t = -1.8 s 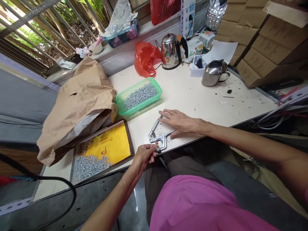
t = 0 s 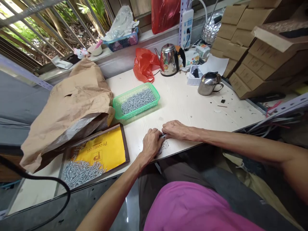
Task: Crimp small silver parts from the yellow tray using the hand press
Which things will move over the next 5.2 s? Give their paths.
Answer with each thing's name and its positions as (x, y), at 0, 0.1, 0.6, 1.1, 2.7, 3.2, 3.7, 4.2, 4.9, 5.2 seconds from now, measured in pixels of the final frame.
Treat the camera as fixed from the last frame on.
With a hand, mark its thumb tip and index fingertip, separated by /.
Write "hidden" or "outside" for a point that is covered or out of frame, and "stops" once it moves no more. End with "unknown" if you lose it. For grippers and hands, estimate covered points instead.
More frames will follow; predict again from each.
silver hand press pliers: (163, 137) (163, 136) (150, 142) (152, 141) (155, 140) (156, 137) (157, 137) (157, 140) (160, 141) (160, 140)
small silver part: hidden hidden hidden hidden hidden (150, 146) (156, 146) (156, 149) (158, 151) (158, 151)
left hand: (163, 138)/(162, 137) (163, 138)/(162, 136) (176, 150)/(176, 142) (183, 157)/(177, 144) unknown
right hand: (165, 137)/(167, 134) (165, 137)/(166, 134) (162, 125)/(163, 126) (149, 154)/(149, 155) (165, 145)/(159, 141) (165, 137)/(163, 136) (166, 136)/(164, 136) (164, 138)/(157, 123) (172, 141)/(160, 123) (171, 140)/(167, 127)

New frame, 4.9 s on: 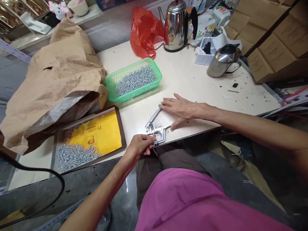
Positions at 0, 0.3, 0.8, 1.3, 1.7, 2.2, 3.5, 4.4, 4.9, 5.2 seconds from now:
silver hand press pliers: (157, 128) (157, 127) (165, 123) (164, 123) (153, 128) (151, 127) (152, 132) (153, 130) stops
small silver part: hidden hidden hidden hidden hidden hidden (106, 143) (150, 140) stops
left hand: (158, 139)/(154, 144) (157, 138)/(153, 146) (166, 128)/(164, 116) (165, 127)/(163, 121) (181, 143)/(177, 129) (175, 178)/(172, 168) (105, 144)/(109, 142) (153, 140)/(148, 147) stops
right hand: (171, 129)/(159, 108) (169, 128)/(165, 113) (170, 128)/(168, 118) (168, 125)/(168, 119) (160, 110)/(160, 110) (148, 146)/(151, 147) (163, 137)/(160, 134) (166, 130)/(163, 130) (167, 133)/(156, 111) (167, 132)/(161, 115)

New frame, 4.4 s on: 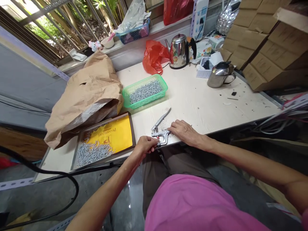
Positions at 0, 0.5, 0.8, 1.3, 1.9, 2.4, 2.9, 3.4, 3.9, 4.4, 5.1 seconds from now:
silver hand press pliers: (161, 132) (160, 131) (161, 131) (169, 127) (168, 127) (158, 131) (156, 132) (157, 137) (158, 133) stops
left hand: (161, 140)/(157, 146) (159, 140)/(156, 146) (160, 139)/(156, 146) (169, 134)/(167, 120) (169, 130)/(167, 125) (185, 143)/(182, 132) (135, 159)/(138, 155) (96, 146)/(97, 150) (124, 135)/(124, 136) (156, 139)/(154, 144) (156, 141)/(153, 146)
right hand: (172, 132)/(170, 132) (174, 134)/(164, 115) (173, 133)/(168, 118) (174, 132)/(172, 122) (172, 128)/(173, 126) (166, 115)/(167, 116) (154, 147)/(156, 149) (141, 90)/(139, 86) (170, 133)/(172, 134) (171, 131)/(173, 133) (172, 138)/(162, 119)

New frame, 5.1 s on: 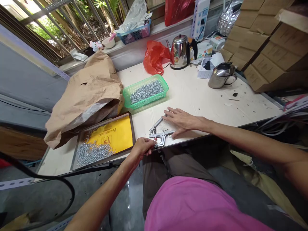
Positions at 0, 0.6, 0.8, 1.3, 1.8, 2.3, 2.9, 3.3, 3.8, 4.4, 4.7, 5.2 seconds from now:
silver hand press pliers: (159, 133) (159, 133) (159, 133) (167, 127) (166, 124) (151, 136) (136, 143) (136, 143) (136, 143) (136, 143) (136, 143) (155, 134)
small silver part: (156, 141) (156, 142) hidden hidden hidden hidden (141, 117) hidden hidden hidden hidden hidden
small silver part: hidden hidden hidden hidden hidden hidden hidden hidden (101, 144) (104, 147) (117, 138) (152, 138)
small silver part: hidden hidden hidden hidden hidden hidden hidden hidden (106, 141) (114, 140) (128, 130) (128, 130)
left hand: (157, 142)/(154, 147) (157, 142)/(154, 148) (156, 138)/(154, 139) (167, 134)/(165, 126) (167, 131)/(165, 126) (182, 143)/(178, 131) (101, 147)/(104, 147) (94, 148)/(96, 148) (108, 144)/(110, 143) (107, 147)/(108, 147) (118, 141)/(119, 139) (154, 137)/(152, 143)
right hand: (172, 138)/(163, 119) (172, 136)/(168, 123) (171, 136)/(169, 125) (172, 133)/(170, 125) (170, 128)/(169, 123) (158, 125)/(157, 126) (142, 117)/(143, 116) (147, 99)/(145, 92) (102, 143)/(106, 142) (113, 140)/(113, 142) (130, 131)/(129, 133) (173, 135)/(169, 131)

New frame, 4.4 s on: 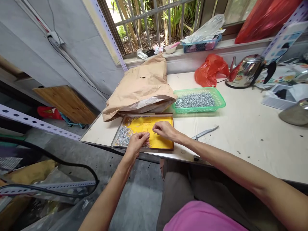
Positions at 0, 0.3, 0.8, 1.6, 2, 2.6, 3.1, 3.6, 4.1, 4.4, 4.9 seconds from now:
silver hand press pliers: (201, 141) (201, 141) (215, 143) (209, 143) (205, 142) (212, 141) (216, 143) (206, 139) (197, 143) (199, 140) (197, 143)
small silver part: (149, 133) (164, 131) (198, 145) (199, 150) (198, 150) hidden hidden hidden hidden hidden hidden
small silver part: (154, 131) (170, 127) (170, 127) (170, 127) (170, 127) (170, 127) (170, 127) (170, 127) (170, 127) (176, 131) (185, 138)
left hand: (153, 135)/(150, 135) (166, 134)/(164, 132) (203, 145)/(196, 150) (204, 152)/(195, 155) (202, 151)/(195, 155) (208, 149)/(205, 141) (214, 148)/(213, 140) (216, 149)/(217, 142) (232, 174)/(232, 162) (174, 140)/(177, 138) (167, 127)/(168, 131)
right hand: (156, 131)/(154, 133) (178, 129)/(175, 131) (224, 152)/(218, 146) (224, 150)/(220, 150) (216, 150)/(207, 129) (218, 148)/(217, 140) (220, 148)/(220, 142) (219, 143)/(218, 138) (201, 143)/(199, 142) (193, 155)/(195, 155) (201, 93)/(200, 89)

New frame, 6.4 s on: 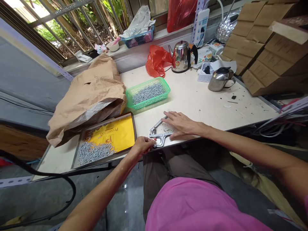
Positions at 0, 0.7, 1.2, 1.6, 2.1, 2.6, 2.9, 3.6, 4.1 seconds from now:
silver hand press pliers: (159, 133) (159, 133) (167, 129) (166, 128) (154, 134) (152, 132) (149, 139) (152, 133) (156, 133)
small silver part: (155, 141) hidden hidden hidden hidden hidden (132, 120) hidden hidden
small silver part: hidden hidden hidden hidden hidden hidden hidden (135, 137) (151, 139)
left hand: (157, 142)/(155, 146) (155, 138)/(154, 140) (168, 136)/(165, 125) (167, 130)/(164, 129) (176, 141)/(175, 133) (176, 159)/(176, 153) (102, 144)/(107, 141) (133, 136)/(134, 137) (153, 138)/(150, 144)
right hand: (170, 138)/(163, 122) (167, 135)/(162, 126) (172, 135)/(169, 125) (170, 128)/(171, 127) (166, 118)/(166, 118) (148, 146)/(153, 146) (133, 121)/(133, 122) (166, 136)/(165, 134) (168, 134)/(169, 135)

